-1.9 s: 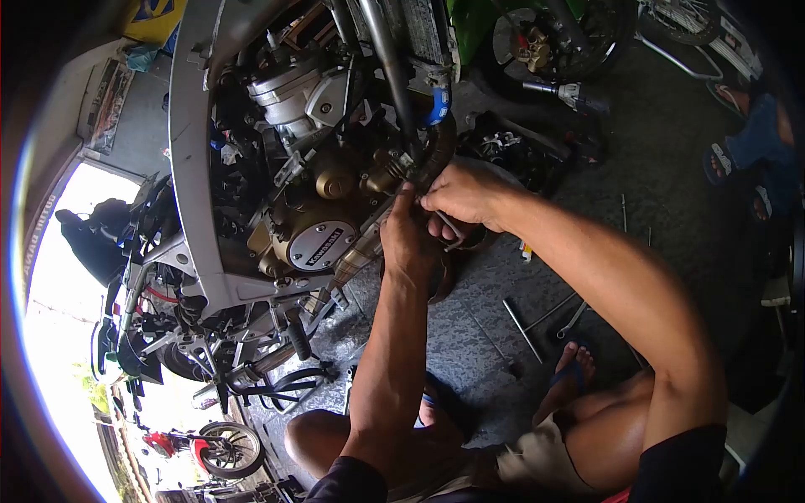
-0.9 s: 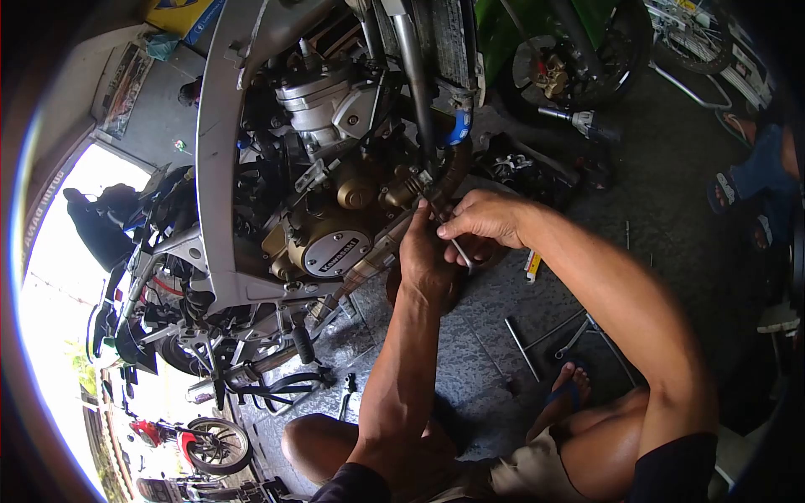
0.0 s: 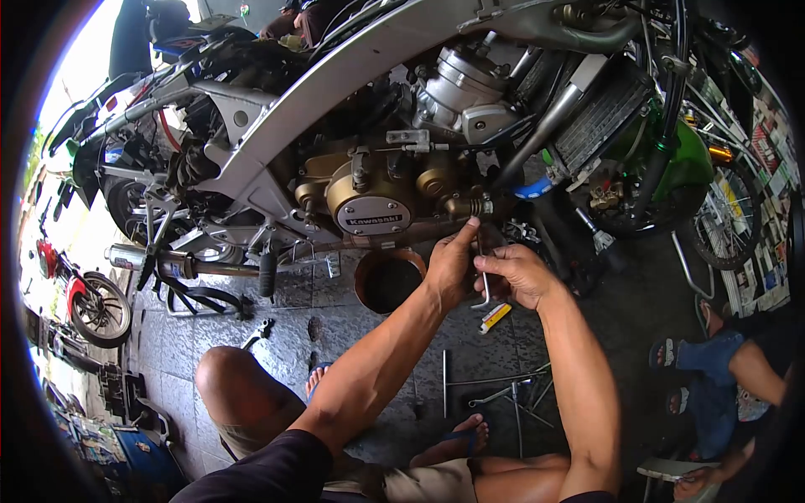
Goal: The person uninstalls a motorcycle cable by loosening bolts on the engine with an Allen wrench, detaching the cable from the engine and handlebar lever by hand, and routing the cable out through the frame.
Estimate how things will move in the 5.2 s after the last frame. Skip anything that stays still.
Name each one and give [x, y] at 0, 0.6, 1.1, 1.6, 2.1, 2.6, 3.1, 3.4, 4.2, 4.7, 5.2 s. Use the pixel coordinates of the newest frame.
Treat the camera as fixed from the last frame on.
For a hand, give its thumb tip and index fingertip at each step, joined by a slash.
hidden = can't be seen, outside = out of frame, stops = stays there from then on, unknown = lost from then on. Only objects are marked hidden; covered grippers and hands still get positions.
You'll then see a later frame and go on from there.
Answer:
silver L-shaped Allen wrench: [483, 269] [486, 267] [485, 264] [510, 281] [556, 280] [497, 284] [456, 261] [454, 261] [446, 262] [455, 263] [453, 266]
small steel bolt: hidden hidden hidden [473, 223] [502, 282] hidden hidden hidden hidden hidden hidden
left hand: [470, 224]/[485, 233] [473, 222]/[484, 235] [473, 220]/[485, 232] [474, 229]/[480, 231] [499, 295]/[499, 299] [493, 254]/[501, 266] [451, 218]/[459, 224] [449, 226]/[460, 228] stops
right hand: [480, 259]/[477, 267] [482, 257]/[475, 267] [482, 249]/[477, 260] [510, 287]/[513, 292] [553, 274]/[553, 280] [497, 274]/[492, 285] [460, 255]/[455, 260] [450, 246]/[443, 253] [455, 249]/[448, 261] stops

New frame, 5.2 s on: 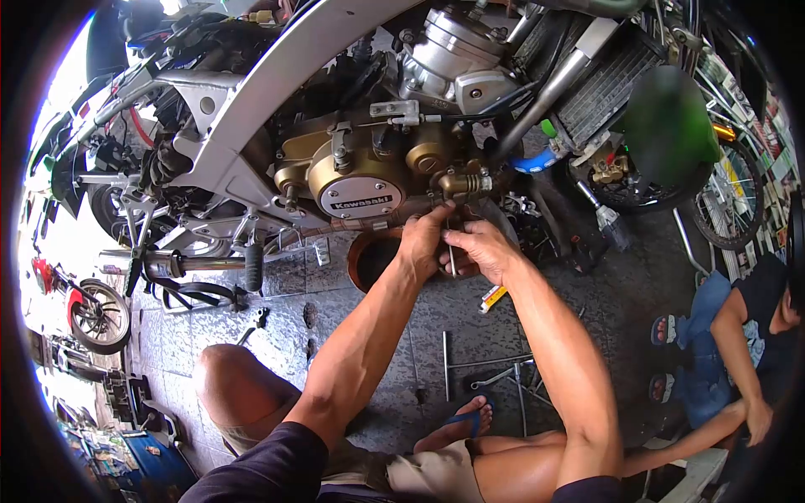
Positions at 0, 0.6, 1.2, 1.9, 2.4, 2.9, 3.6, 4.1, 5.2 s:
silver L-shaped Allen wrench: [450, 248] [450, 244] [452, 247] [459, 250] [552, 344] [451, 261] [417, 250] [418, 249] [419, 261]
left hand: [446, 204]/[455, 209] [440, 201]/[453, 208] [439, 200]/[448, 207] [439, 195]/[452, 201] [520, 244]/[517, 254] [444, 237]/[454, 246] [405, 205]/[416, 213] [409, 211]/[419, 218] [410, 215]/[422, 220]
right hand: [450, 232]/[444, 244] [455, 226]/[446, 233] [448, 231]/[444, 240] [449, 227]/[448, 236] [535, 335]/[539, 342] [453, 256]/[449, 268] [424, 257]/[421, 270] [417, 247]/[416, 256] [417, 245]/[424, 259]

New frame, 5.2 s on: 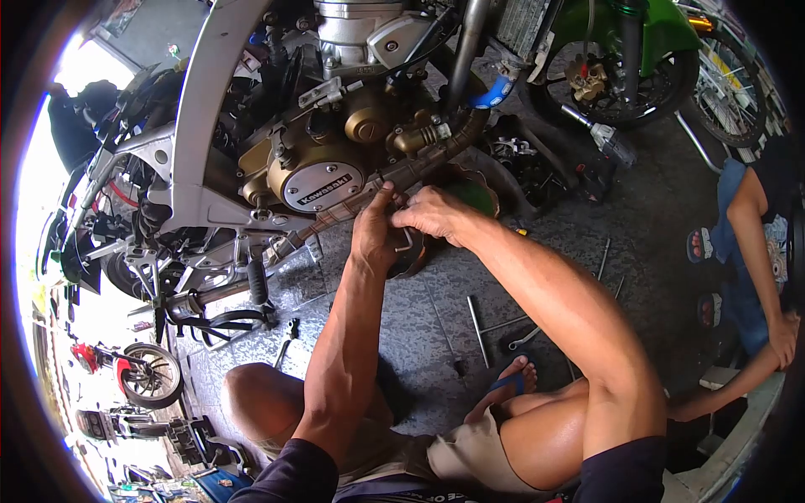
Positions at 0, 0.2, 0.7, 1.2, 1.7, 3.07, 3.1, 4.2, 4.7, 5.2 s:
silver L-shaped Allen wrench: [405, 231] [405, 231] [403, 230] [410, 231] [536, 233] [339, 231] [336, 232] [374, 229] [368, 240] [370, 242]
left hand: [385, 188]/[399, 189] [382, 186]/[397, 189] [383, 185]/[393, 187] [384, 169]/[395, 173] [456, 224]/[464, 231] [323, 236]/[339, 231] [321, 237]/[337, 230] [356, 200]/[368, 203] [356, 199]/[366, 202] [349, 201]/[363, 210]
right hand: [393, 216]/[405, 227] [390, 220]/[401, 231] [388, 212]/[401, 225] [398, 215]/[403, 224] [537, 238]/[540, 244] [344, 237]/[344, 237] [342, 237]/[341, 237] [343, 219]/[347, 216] [345, 258]/[349, 257] [348, 239]/[355, 242]

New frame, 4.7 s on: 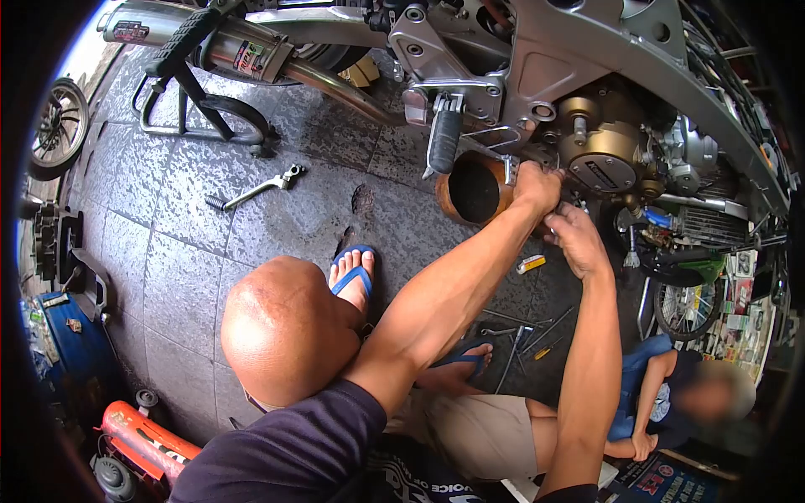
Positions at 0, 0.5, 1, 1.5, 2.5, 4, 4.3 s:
left hand: [560, 171]/[554, 176] [565, 174]/[558, 185] [563, 175]/[550, 184] [556, 166]/[549, 153] [557, 170]/[556, 173] [552, 161]/[547, 162] [559, 160]/[554, 163]
right hand: [547, 216]/[542, 214] [551, 201]/[549, 206] [550, 201]/[549, 208] [557, 203]/[552, 205] [551, 205]/[550, 215] [561, 198]/[556, 202] [557, 197]/[556, 200]

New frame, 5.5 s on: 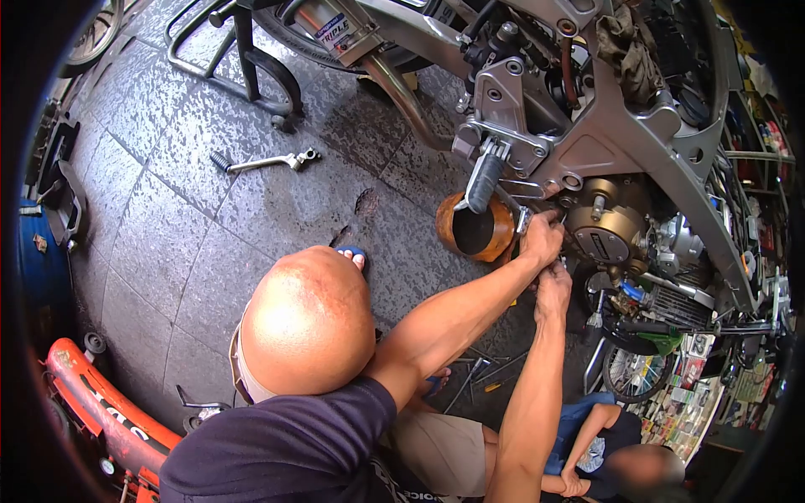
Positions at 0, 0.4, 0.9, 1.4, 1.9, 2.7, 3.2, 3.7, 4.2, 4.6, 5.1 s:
silver L-shaped Allen wrench: [553, 258] [553, 257] [532, 289] [556, 326] [496, 392] [554, 271] [542, 223] [551, 225] [540, 242] [543, 229] [540, 231]
left hand: [561, 224]/[556, 213] [560, 225]/[559, 214] [559, 236]/[553, 227] [565, 301]/[561, 304] [552, 314]/[543, 314] [498, 265]/[502, 273] [507, 250]/[508, 261] [552, 223]/[539, 217] [552, 216]/[543, 221] [548, 221]/[538, 221] [545, 225]/[526, 213]
right hand: [539, 264]/[537, 261] [540, 264]/[537, 258] [538, 276]/[537, 276] [551, 347]/[550, 348] [495, 395]/[490, 396] [559, 285]/[550, 287] [543, 235]/[531, 232] [550, 225]/[537, 230] [552, 261]/[539, 249] [532, 254]/[528, 260] [523, 256]/[536, 242]

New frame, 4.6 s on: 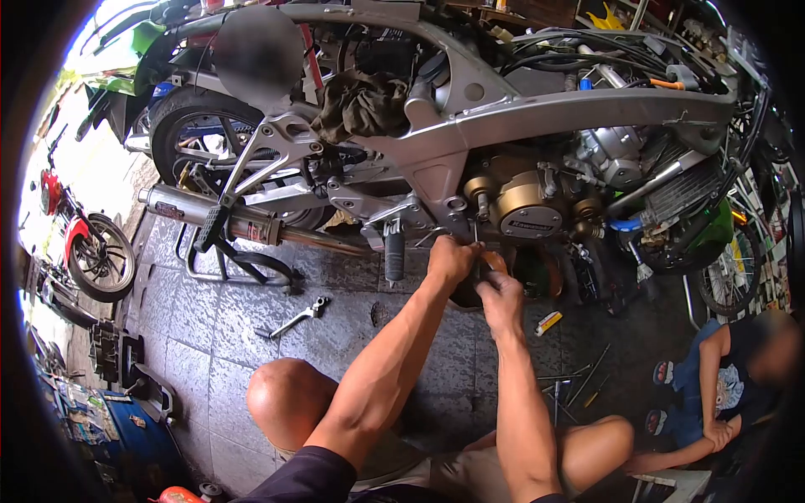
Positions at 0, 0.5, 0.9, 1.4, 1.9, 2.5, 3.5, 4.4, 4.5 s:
silver L-shaped Allen wrench: [477, 251] [476, 255] [476, 257] [473, 254] [474, 254] [473, 253] [476, 254] [488, 232] [484, 229]
left hand: [480, 242]/[478, 247] [479, 247]/[463, 249] [479, 242]/[470, 252] [482, 249]/[468, 253] [476, 246]/[464, 256] [476, 245]/[466, 254] [477, 244]/[469, 253] [474, 215]/[481, 223] [474, 214]/[480, 223]
right hand: [475, 277]/[477, 284] [469, 284]/[473, 267] [475, 269]/[468, 272] [475, 271]/[471, 271] [476, 271]/[475, 273] [476, 268]/[474, 272] [477, 270]/[473, 269] [500, 251]/[502, 248] [497, 248]/[499, 246]

